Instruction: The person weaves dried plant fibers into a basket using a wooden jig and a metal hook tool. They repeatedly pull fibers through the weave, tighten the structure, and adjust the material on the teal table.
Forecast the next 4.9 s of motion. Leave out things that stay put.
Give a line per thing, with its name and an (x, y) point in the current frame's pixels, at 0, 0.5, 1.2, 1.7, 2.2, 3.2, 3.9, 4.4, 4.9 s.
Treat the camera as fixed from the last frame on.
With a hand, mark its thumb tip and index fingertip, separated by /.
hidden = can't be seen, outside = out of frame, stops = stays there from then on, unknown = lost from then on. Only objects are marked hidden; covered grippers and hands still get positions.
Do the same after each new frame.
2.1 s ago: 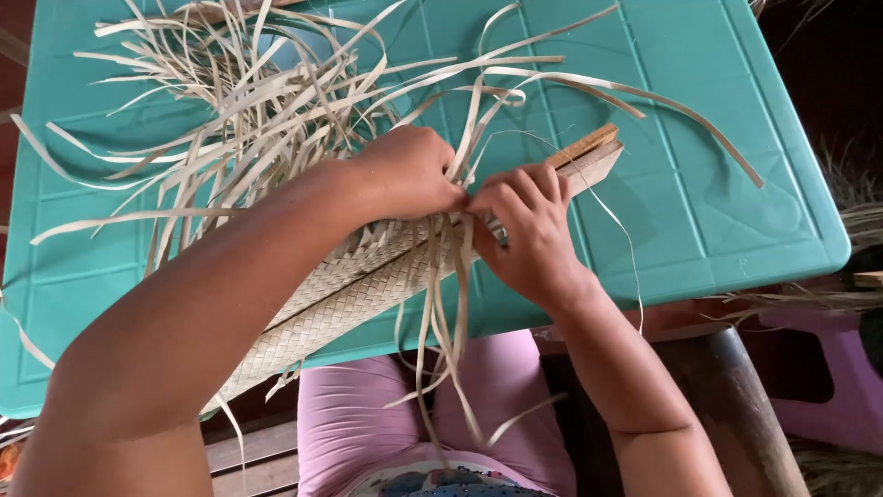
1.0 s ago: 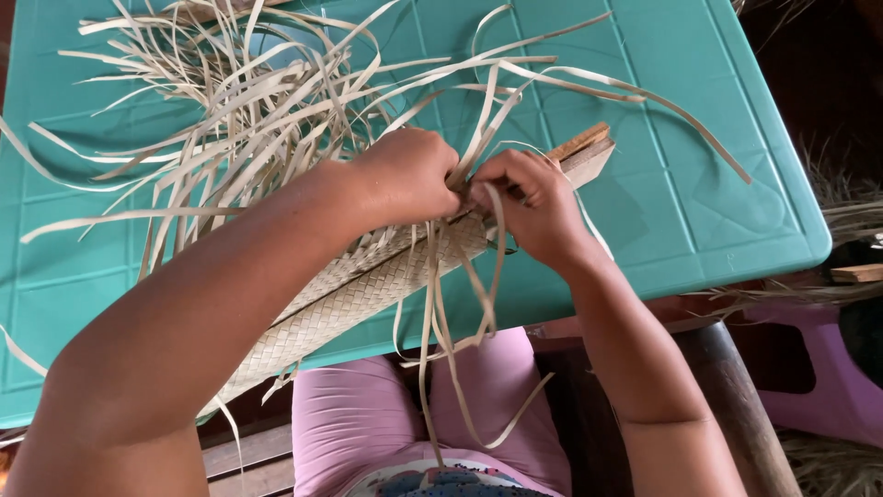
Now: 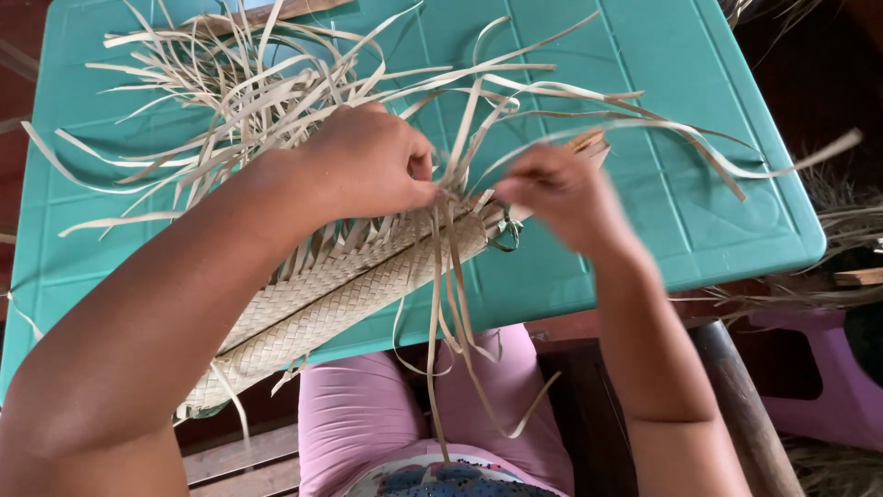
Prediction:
left hand: (430, 191)/(411, 193) (429, 184)/(404, 205) (421, 186)/(407, 206) (428, 189)/(421, 203) (432, 191)/(425, 209) (443, 198)/(437, 198) (443, 199)/(429, 211) (440, 191)/(415, 210) (456, 198)/(413, 205)
right hand: (494, 186)/(502, 179) (449, 198)/(446, 179) (435, 215)/(424, 216) (460, 252)/(466, 237) (455, 235)/(451, 234) (487, 173)/(481, 166) (479, 210)/(474, 218) (517, 215)/(517, 223) (449, 230)/(445, 233)

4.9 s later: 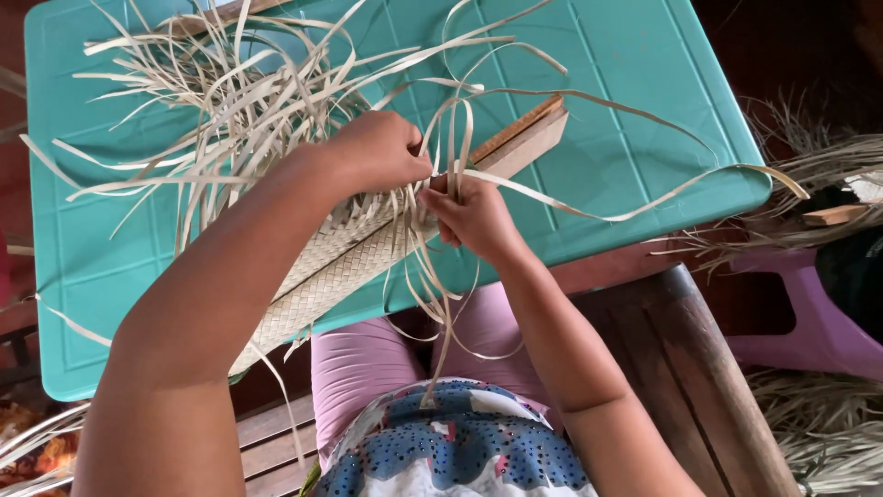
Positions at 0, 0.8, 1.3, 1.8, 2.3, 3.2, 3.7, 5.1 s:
woven palm-fiber piece clamped in a wooden jig: (364, 240) (372, 237) (371, 229) (366, 227) (367, 230) (371, 219) (372, 220) (355, 228)
left hand: (429, 167)/(392, 176) (431, 173)/(404, 181) (430, 167)/(402, 178) (420, 157)/(390, 177) (418, 155)/(393, 172) (428, 165)/(408, 174) (443, 111)/(428, 122) (405, 164)/(405, 169)
right hand: (426, 197)/(424, 200) (487, 115)/(472, 134) (425, 157)/(443, 152) (436, 118)/(447, 115) (451, 191)/(457, 185) (442, 146)/(468, 137) unknown

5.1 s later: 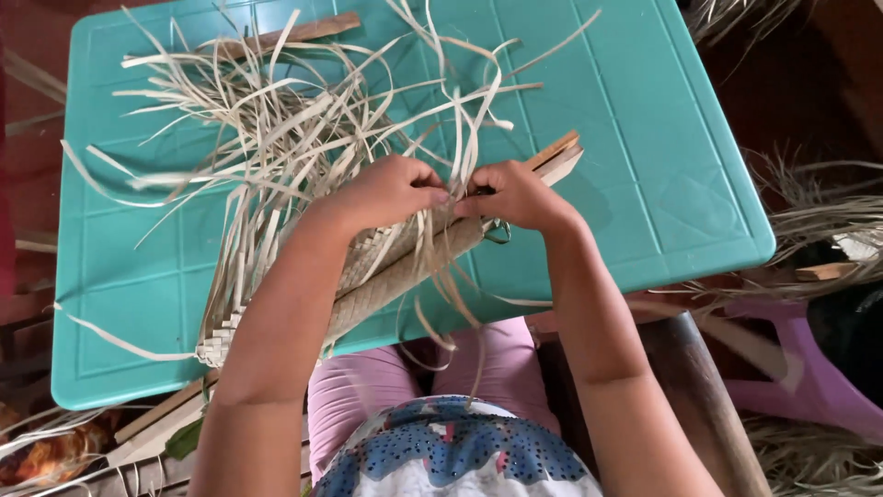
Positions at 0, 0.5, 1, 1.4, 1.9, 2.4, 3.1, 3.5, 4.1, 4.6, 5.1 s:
woven palm-fiber piece clamped in a wooden jig: (386, 254) (379, 252) (379, 258) (388, 273) (377, 255) (378, 258) (377, 256) (383, 256) (395, 248) (387, 254) (401, 261)
left hand: (442, 198)/(439, 202) (431, 190)/(427, 201) (437, 210)/(435, 197) (450, 235)/(452, 221) (441, 217)/(435, 201) (430, 210)/(425, 184) (436, 217)/(432, 201) (450, 187)/(428, 191) (481, 150)/(480, 161) (234, 58)/(272, 118) (472, 172)/(442, 160)
right hand: (458, 214)/(472, 207) (447, 193)/(464, 198) (453, 210)/(467, 207) (460, 219)/(468, 212) (448, 193)/(451, 190) (438, 98)/(444, 105) (451, 208)/(458, 194) (456, 183)/(458, 182) (459, 198)/(475, 204) (461, 190)/(471, 200) (463, 191)/(477, 201)

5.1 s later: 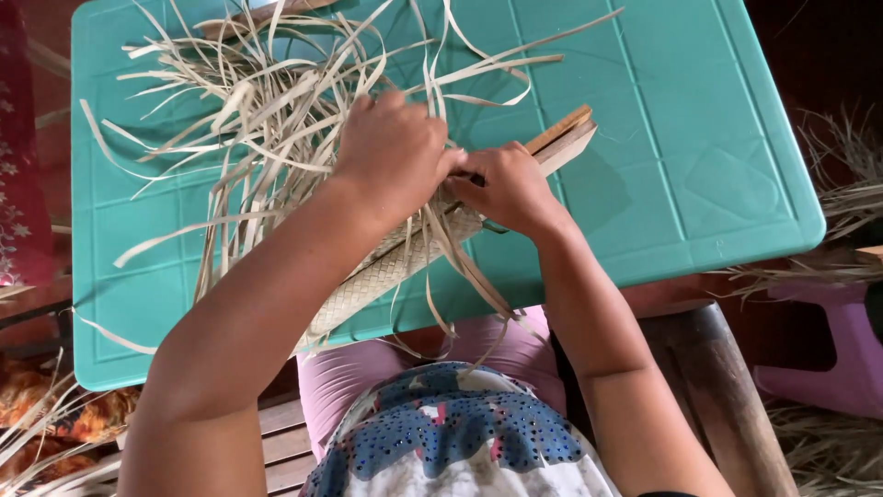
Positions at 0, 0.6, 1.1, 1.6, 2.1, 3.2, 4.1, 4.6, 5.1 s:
woven palm-fiber piece clamped in a wooden jig: (386, 257) (387, 246) (390, 250) (390, 246) (393, 251) (397, 272) (389, 242) stops
left hand: (460, 158)/(428, 146) (421, 167)/(409, 176) (429, 173)/(425, 176) (430, 176)/(428, 178) (434, 171)/(430, 177) (438, 197)/(428, 205) (446, 177)/(402, 181) stops
right hand: (452, 179)/(469, 190) (454, 179)/(455, 186) (452, 178)/(454, 186) (454, 188)/(455, 188) (451, 181)/(453, 183) (455, 176)/(464, 187) (459, 180)/(452, 178) stops

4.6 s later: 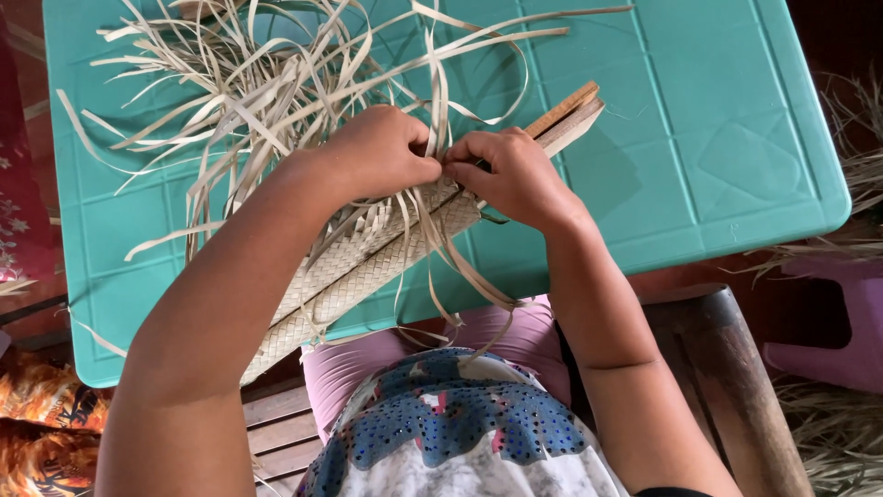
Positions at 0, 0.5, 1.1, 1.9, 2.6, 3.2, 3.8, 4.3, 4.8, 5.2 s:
woven palm-fiber piece clamped in a wooden jig: (378, 237) (374, 241) (367, 244) (366, 246) (367, 246) (354, 249) (362, 251) stops
left hand: (436, 163)/(392, 171) (439, 170)/(394, 174) (443, 168)/(397, 169) (439, 174)/(402, 178) (452, 184)/(438, 184) (409, 193)/(402, 175) (418, 177)/(406, 179) (413, 176)/(409, 184) (413, 174)/(403, 185) (408, 167)/(397, 177)
right hand: (450, 168)/(449, 168) (453, 175)/(451, 168) (438, 218)/(455, 176) (451, 167)/(450, 163) (521, 78)/(509, 71) (478, 187)/(477, 169) (441, 184)/(458, 174) (443, 182)/(455, 176) (435, 169)/(447, 162) (419, 154)/(430, 148)

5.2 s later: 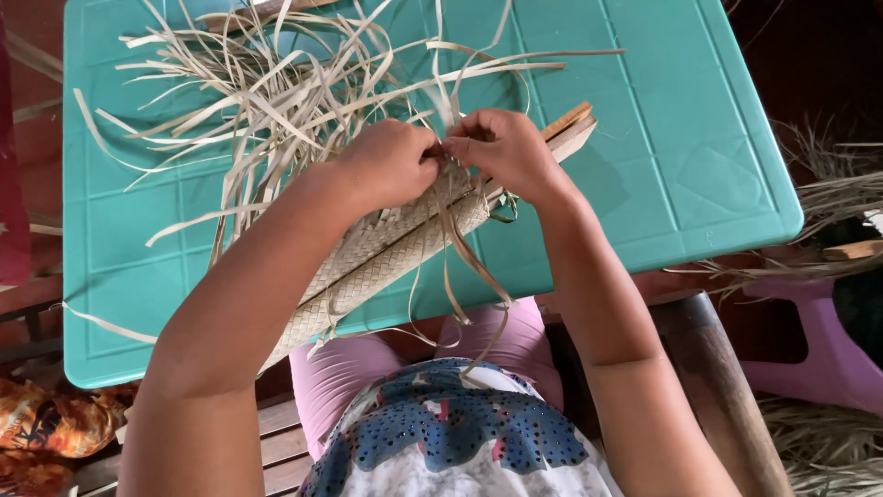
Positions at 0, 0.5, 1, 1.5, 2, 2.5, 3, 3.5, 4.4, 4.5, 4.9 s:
left hand: (433, 160)/(420, 172) (437, 159)/(427, 166) (437, 161)/(423, 170) (428, 161)/(415, 183) (439, 167)/(429, 180) (437, 156)/(420, 180) (444, 167)/(434, 171) (454, 161)/(441, 166) (454, 163)/(438, 177) (451, 159)/(436, 177) (455, 161)/(443, 175)
right hand: (446, 147)/(453, 144) (457, 137)/(470, 142) (458, 137)/(465, 144) (445, 195)/(446, 196) (451, 215)/(463, 196) (461, 186)/(464, 179) (483, 117)/(479, 125) (456, 149)/(463, 141) (477, 170)/(478, 148) (478, 173)/(481, 157) (467, 143)/(492, 160)

